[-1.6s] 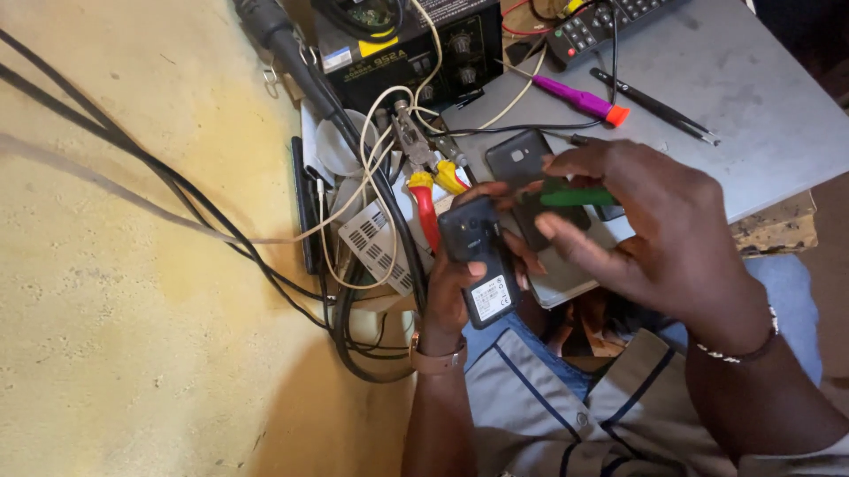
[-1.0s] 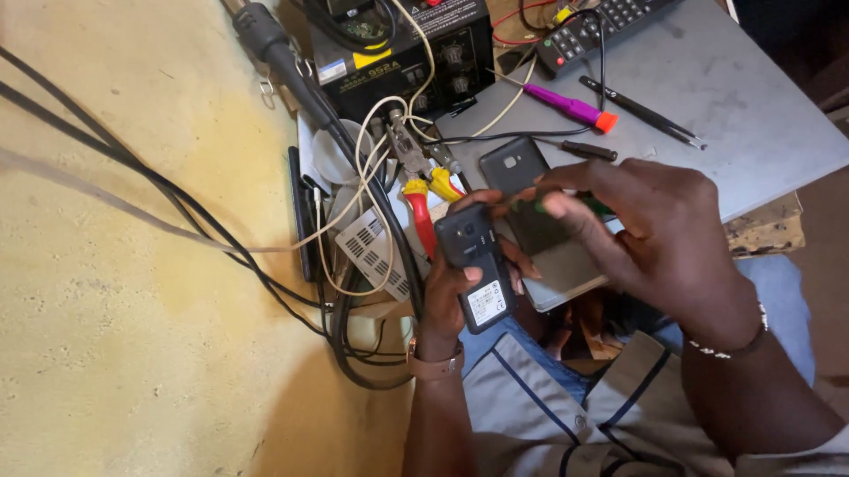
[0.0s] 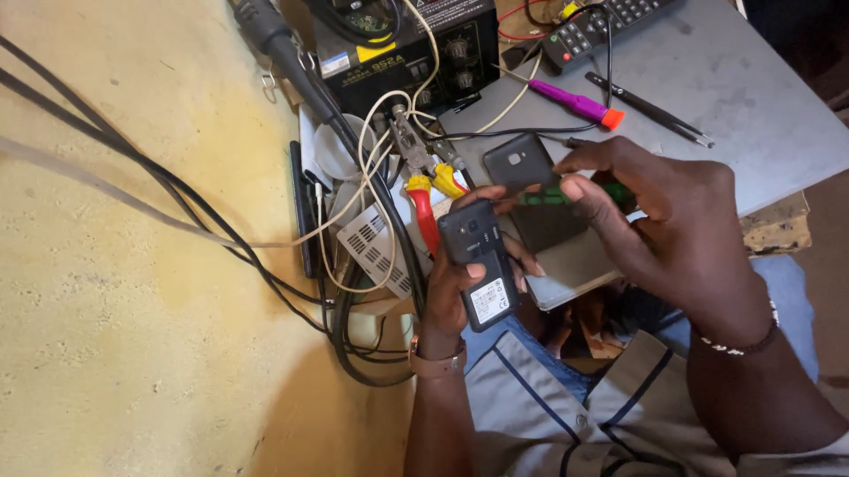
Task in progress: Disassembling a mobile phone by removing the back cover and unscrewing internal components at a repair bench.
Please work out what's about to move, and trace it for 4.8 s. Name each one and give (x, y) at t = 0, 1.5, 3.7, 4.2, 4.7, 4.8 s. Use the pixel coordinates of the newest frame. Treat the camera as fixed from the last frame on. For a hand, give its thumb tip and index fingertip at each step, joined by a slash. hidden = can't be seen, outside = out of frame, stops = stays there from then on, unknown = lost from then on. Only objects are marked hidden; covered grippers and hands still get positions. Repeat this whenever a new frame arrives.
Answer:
black phone without back cover: (479, 264) (485, 272) outside outside outside outside
green-handled screwdriver: (564, 196) (555, 219) hidden hidden hidden hidden
left hand: (487, 267)/(501, 194) (492, 280)/(508, 177) outside outside outside outside
right hand: (560, 190)/(564, 163) (532, 225)/(525, 195) unknown

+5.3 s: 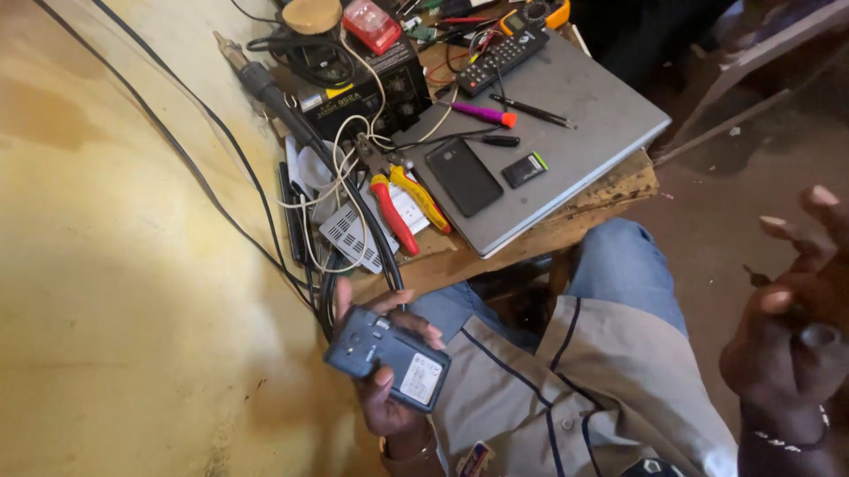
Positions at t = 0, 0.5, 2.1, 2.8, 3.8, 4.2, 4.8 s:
black phone without back cover: (387, 359) (409, 278) (426, 243) (407, 201) (410, 217) (413, 212) (402, 203)
green-handled screwdriver: (793, 313) (722, 244) (584, 279) (528, 244) (489, 231) (553, 261) (495, 223)
left hand: (387, 369)/(341, 283) (405, 280)/(379, 215) (391, 239)/(413, 173) (375, 205)/(386, 161) (374, 215)/(395, 170) (377, 214)/(395, 170) (376, 212)/(367, 173)
right hand: (781, 289)/(771, 310) (702, 230)/(695, 238) (598, 287)/(603, 272) (533, 252)/(533, 233) (493, 234)/(492, 219) (553, 253)/(547, 285) (503, 251)/(483, 221)

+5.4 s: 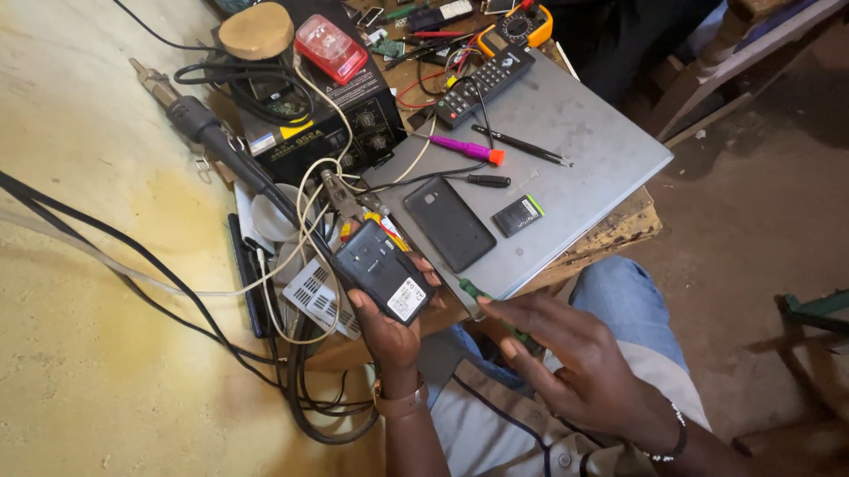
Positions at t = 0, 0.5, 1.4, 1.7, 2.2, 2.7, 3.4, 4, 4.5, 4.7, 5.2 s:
black phone without back cover: (385, 273) (383, 272) (373, 276) (365, 278) stops
green-handled screwdriver: (497, 314) (487, 314) (466, 292) (452, 285) (443, 279) (439, 274) (442, 273) (442, 273) (453, 273) stops
left hand: (351, 298)/(408, 255) (405, 280)/(409, 259) (404, 279)/(393, 245) (395, 274)/(385, 246) (392, 274)/(391, 247) (388, 273)/(391, 246) (394, 275)/(393, 244) (396, 276)/(391, 244) (397, 276)/(393, 245) (397, 275)/(386, 245) (397, 274)/(394, 245)
right hand: (509, 343)/(486, 298) (497, 331)/(476, 296) (477, 308)/(463, 274) (459, 287)/(454, 267) (439, 293)/(442, 266) (436, 282)/(427, 259) (451, 263)/(443, 245) (445, 270)/(439, 250) (439, 281)/(443, 246) (456, 274)/(439, 237) (452, 276)/(438, 243)

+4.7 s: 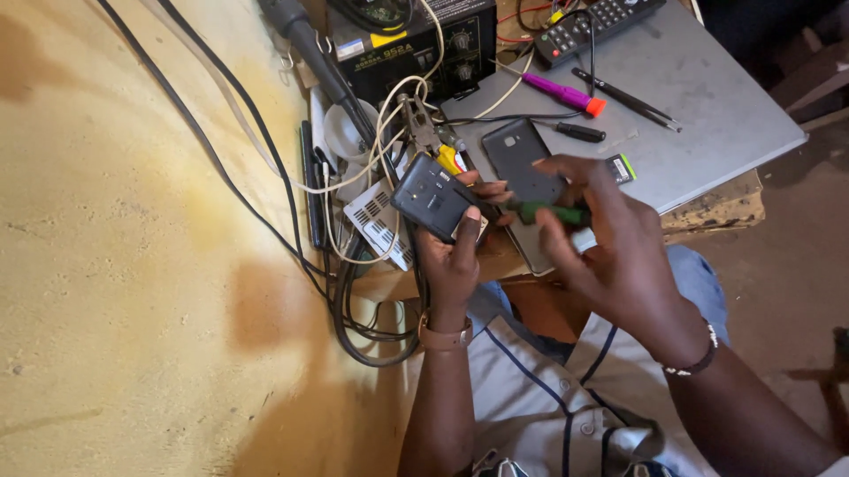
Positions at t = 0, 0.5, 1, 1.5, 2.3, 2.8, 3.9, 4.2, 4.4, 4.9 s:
black phone without back cover: (440, 200) (442, 201) (440, 200) (441, 200) (518, 227) (505, 223) (453, 189) stops
green-handled screwdriver: (547, 212) (546, 209) (545, 219) (559, 218) (613, 208) (630, 228) (551, 258) (545, 256) (542, 256) (526, 254)
left hand: (474, 209)/(466, 178) (476, 208)/(476, 178) (478, 210)/(474, 178) (476, 211)/(471, 176) (523, 229)/(550, 191) (461, 211)/(535, 179) (396, 206)/(472, 142) (397, 205)/(471, 144) (403, 198)/(471, 142) (420, 191)/(470, 146)
right hand: (548, 216)/(539, 173) (544, 217)/(536, 179) (543, 226)/(539, 189) (558, 226)/(557, 190) (607, 211)/(608, 183) (626, 235)/(633, 207) (548, 266)/(545, 236) (543, 263)/(539, 233) (539, 261)/(528, 234) (529, 260)/(514, 230)

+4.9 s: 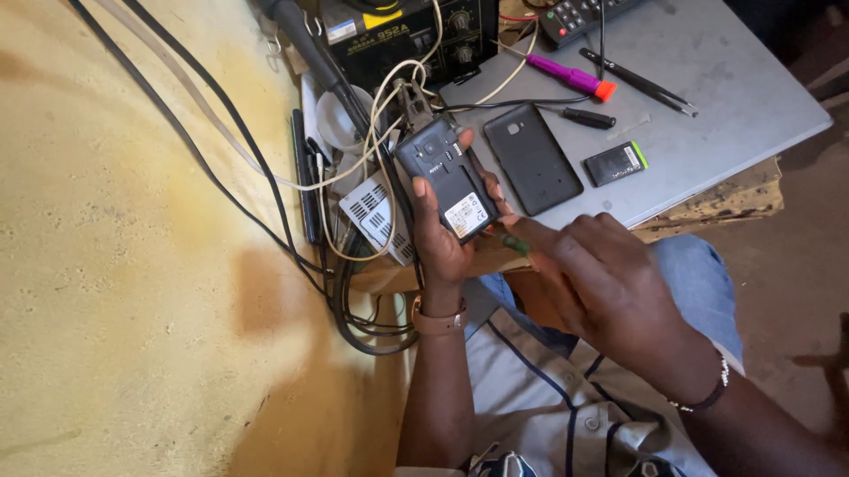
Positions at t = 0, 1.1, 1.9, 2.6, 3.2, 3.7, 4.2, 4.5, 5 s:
black phone without back cover: (448, 180) (447, 179) (447, 177) (448, 177) (449, 176) (449, 177) (448, 178) (450, 179) (492, 203)
green-handled screwdriver: (531, 252) (531, 245) (535, 239) (543, 245) (545, 243) (537, 245) (547, 247) (554, 244) (622, 189)
left hand: (418, 183)/(470, 134) (417, 183)/(466, 136) (417, 180)/(468, 135) (419, 180)/(467, 135) (417, 179)/(465, 135) (418, 180)/(465, 136) (418, 181)/(465, 137) (417, 181)/(464, 137) (485, 215)/(490, 204)
right hand: (534, 257)/(518, 226) (542, 241)/(522, 213) (548, 236)/(527, 213) (542, 252)/(523, 223) (547, 247)/(528, 222) (542, 248)/(529, 222) (538, 252)/(547, 244) (546, 253)/(549, 223) (611, 195)/(624, 160)

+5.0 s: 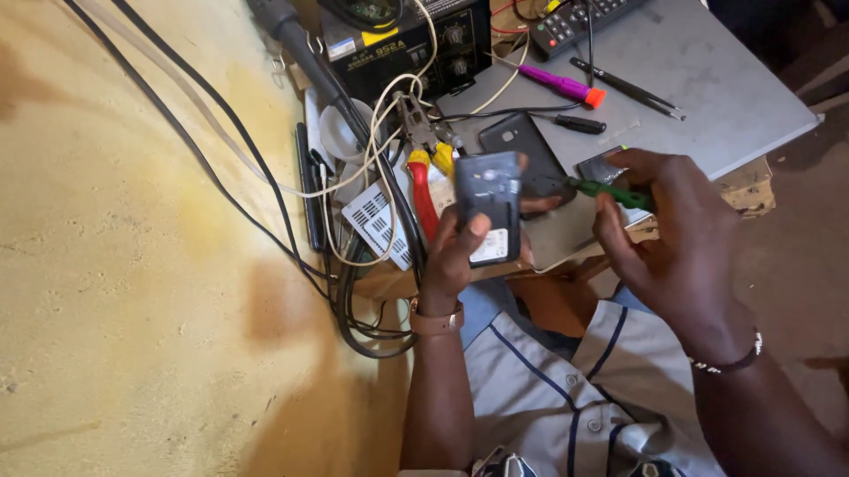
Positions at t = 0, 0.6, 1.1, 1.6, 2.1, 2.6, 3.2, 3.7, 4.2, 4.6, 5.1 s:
black phone without back cover: (488, 209) (501, 210) (453, 193) (452, 192) (452, 191) (440, 187) stops
green-handled screwdriver: (610, 192) (646, 208) (579, 253) (572, 244) (564, 243) (533, 229) (522, 222) (540, 231) (533, 225) (548, 228) (543, 225)
left hand: (481, 221)/(487, 211) (483, 213)/(539, 174) (413, 196)/(480, 153) (413, 195)/(480, 151) (412, 193)/(477, 150) (405, 196)/(456, 148) stops
right hand: (600, 199)/(611, 165) (639, 216)/(663, 182) (575, 255)/(579, 227) (568, 248)/(570, 218) (560, 246)/(558, 220) (544, 230)/(529, 211) (532, 232)/(513, 206) (503, 267)/(516, 214) (535, 225)/(519, 188) (542, 246)/(525, 209) (547, 232)/(532, 196)

